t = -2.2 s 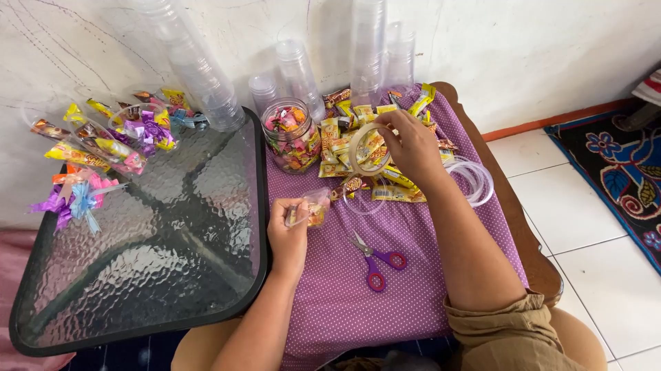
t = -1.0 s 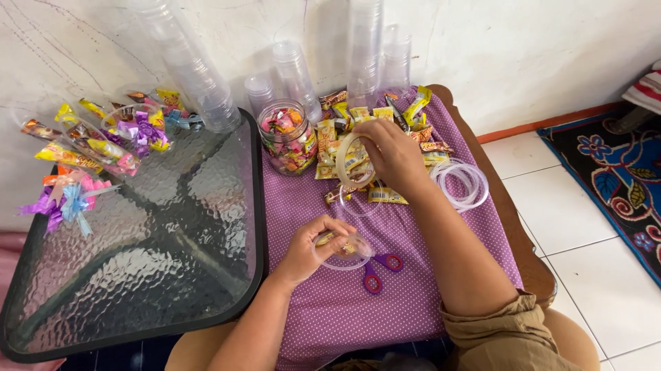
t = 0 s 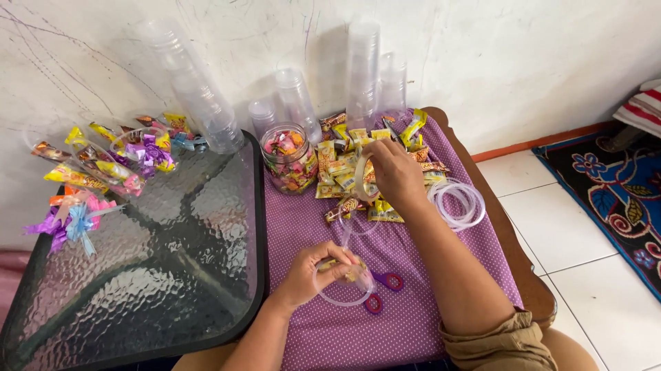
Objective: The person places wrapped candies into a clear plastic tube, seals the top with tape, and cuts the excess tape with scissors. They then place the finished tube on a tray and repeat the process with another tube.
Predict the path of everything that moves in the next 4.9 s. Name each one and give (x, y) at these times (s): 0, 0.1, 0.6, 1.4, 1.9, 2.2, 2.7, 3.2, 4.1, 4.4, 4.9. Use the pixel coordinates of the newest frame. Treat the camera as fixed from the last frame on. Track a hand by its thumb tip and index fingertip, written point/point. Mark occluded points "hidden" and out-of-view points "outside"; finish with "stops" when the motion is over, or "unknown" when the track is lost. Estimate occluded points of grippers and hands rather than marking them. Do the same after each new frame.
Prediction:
roll of clear tape: (367, 176) (366, 175) (377, 167) (322, 202) (304, 206) (311, 241) (308, 238) (330, 168) (324, 172) (301, 214) (306, 214)
clear plastic cup with candies: (346, 278) (344, 278) (344, 282) (347, 297) (349, 298) (348, 297) (348, 297) (349, 296) (352, 309) (354, 307) (352, 304)
brown wrapped candy bar: (341, 210) (341, 210) (341, 210) hidden hidden hidden hidden (347, 228) stops
left hand: (349, 268)/(348, 265) (349, 268)/(349, 264) (353, 271)/(350, 268) (355, 288)/(352, 282) (357, 291)/(356, 286) (356, 289)/(355, 286) (359, 290)/(358, 285) (361, 292)/(359, 287) (363, 304)/(360, 297) (363, 299)/(362, 292) (358, 296)/(357, 293)
right hand: (370, 155)/(367, 153) (369, 153)/(366, 153) (391, 144)/(382, 137) (319, 202)/(305, 175) (306, 215)/(299, 179) (317, 221)/(299, 212) (332, 232)/(317, 234) (364, 177)/(342, 172) (362, 201)/(326, 189) (326, 224)/(318, 220) (334, 221)/(309, 206)

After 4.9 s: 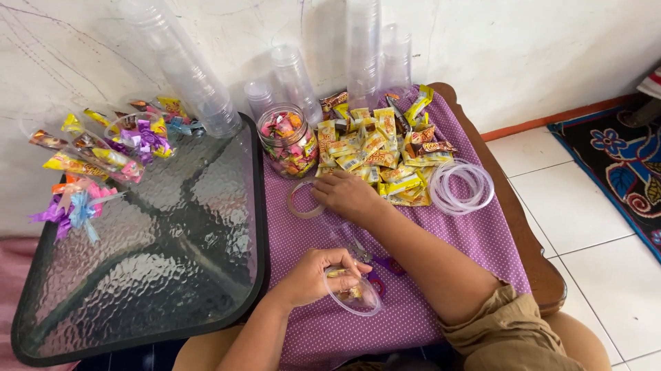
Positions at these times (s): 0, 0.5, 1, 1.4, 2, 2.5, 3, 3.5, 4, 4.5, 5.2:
clear plastic cup with candies: (352, 290) (335, 296) stops
purple-handled scissors: (376, 266) (376, 266) (370, 271) (374, 264) (379, 246) (372, 192) (374, 251) (368, 263) (367, 254) (363, 258) (362, 261)
left hand: (359, 282)/(358, 279) (343, 288)/(342, 286) stops
right hand: (337, 205)/(310, 191) (348, 224)/(366, 222) (388, 280)/(396, 259) (397, 257)/(409, 254) (396, 238)/(397, 234) (394, 200)/(393, 204) (395, 269)/(400, 268) (387, 274)/(400, 282) (385, 263)/(401, 271) (381, 267)/(395, 272) (380, 274)/(393, 271)

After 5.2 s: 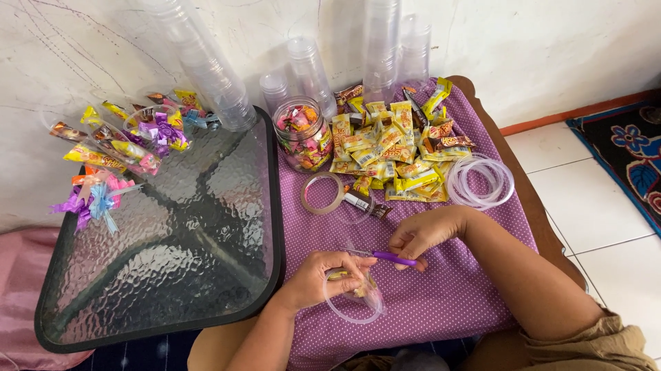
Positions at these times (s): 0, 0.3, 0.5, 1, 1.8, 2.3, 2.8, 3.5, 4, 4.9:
clear plastic cup with candies: (354, 292) (355, 292) (356, 293) (355, 295) (356, 299) (355, 296) (355, 296) (355, 307) (355, 308) (337, 240)
left hand: (362, 284)/(362, 279) (363, 286)/(362, 281) (363, 288)/(362, 283) (362, 290)/(363, 283) (363, 293)/(360, 290) (364, 291)/(363, 287) (364, 287)/(362, 284) (365, 299)/(365, 292) (366, 302)/(366, 294) (336, 236)/(334, 231)
right hand: (398, 269)/(411, 266) (396, 267)/(410, 268) (399, 265)/(414, 264) (399, 259)/(416, 256) (338, 222)/(333, 231) (359, 254)/(363, 258) (376, 223)/(394, 225) (358, 226)/(359, 228) (347, 247)/(353, 246) (325, 211)/(324, 205)

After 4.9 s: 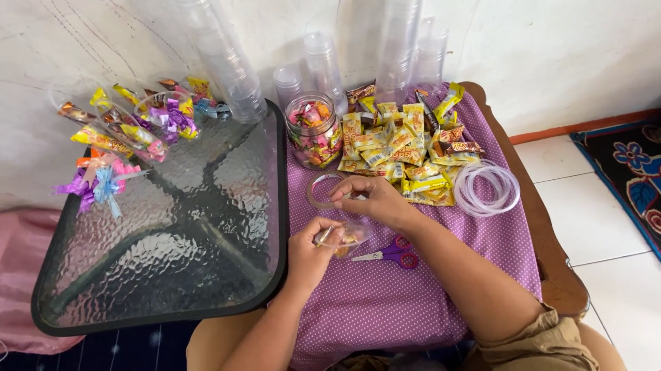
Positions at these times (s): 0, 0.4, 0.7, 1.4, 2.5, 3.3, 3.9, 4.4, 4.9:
roll of clear tape: (326, 191) (326, 191) (326, 191) (326, 191) (326, 191) (326, 191) (326, 191) (334, 199) (341, 174)
right hand: (334, 209)/(333, 203) (336, 219)/(333, 212) (338, 223)/(334, 215) (339, 225)/(336, 223) (342, 231)/(350, 233) (346, 234)/(348, 225) (347, 242)/(348, 227) (362, 208)/(345, 202) (362, 183)/(361, 180)

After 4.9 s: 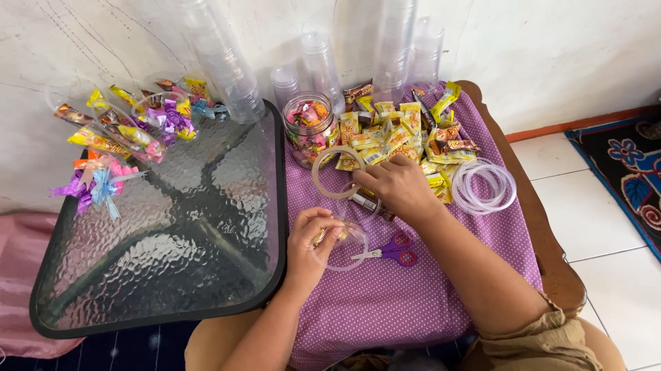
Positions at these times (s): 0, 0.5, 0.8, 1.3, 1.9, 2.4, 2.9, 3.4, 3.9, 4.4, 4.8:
roll of clear tape: (339, 172) (352, 151) (356, 145) (349, 141) (312, 183) (318, 182) (323, 189) (328, 186) stops
clear plastic cup with candies: (340, 244) (342, 243) (342, 243) (343, 244) (343, 245) (349, 260) (351, 252) (351, 253) (350, 257) stops
purple-handled scissors: (388, 251) (388, 251) (388, 251) (388, 251) (388, 251) (388, 251) (388, 251) (390, 249) (389, 250) (395, 238) (391, 234)
left hand: (339, 226)/(340, 225) (338, 225)/(339, 223) (338, 226)/(340, 224) (339, 228)/(341, 227) (339, 231)/(339, 228) (342, 244)/(343, 240) stops
right hand: (360, 181)/(359, 178) (370, 163)/(370, 161) (383, 154)/(379, 152) (378, 142)/(363, 133) (342, 195)/(347, 193) (344, 192)/(350, 188) (351, 198)/(331, 181) (405, 255)/(407, 240) (400, 249)/(404, 240) (404, 245)/(414, 238) (405, 248)/(415, 248)

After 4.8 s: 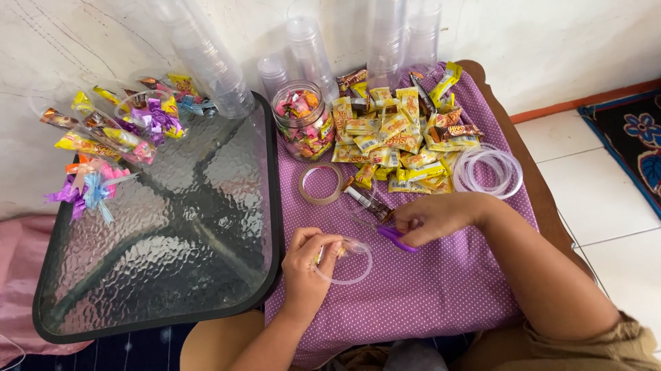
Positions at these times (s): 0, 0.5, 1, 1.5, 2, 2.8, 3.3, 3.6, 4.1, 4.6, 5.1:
purple-handled scissors: (386, 232) (369, 238) (367, 237) (380, 243) (387, 261) stops
right hand: (403, 245)/(414, 244) (382, 242)/(402, 244) (384, 243)/(401, 242) (396, 246)/(407, 246) (367, 201)/(396, 214) (336, 169)/(342, 175) (335, 213)/(337, 205) (338, 195)/(340, 198) (340, 214)/(331, 215) (327, 205)/(325, 204) (323, 191)/(320, 191)

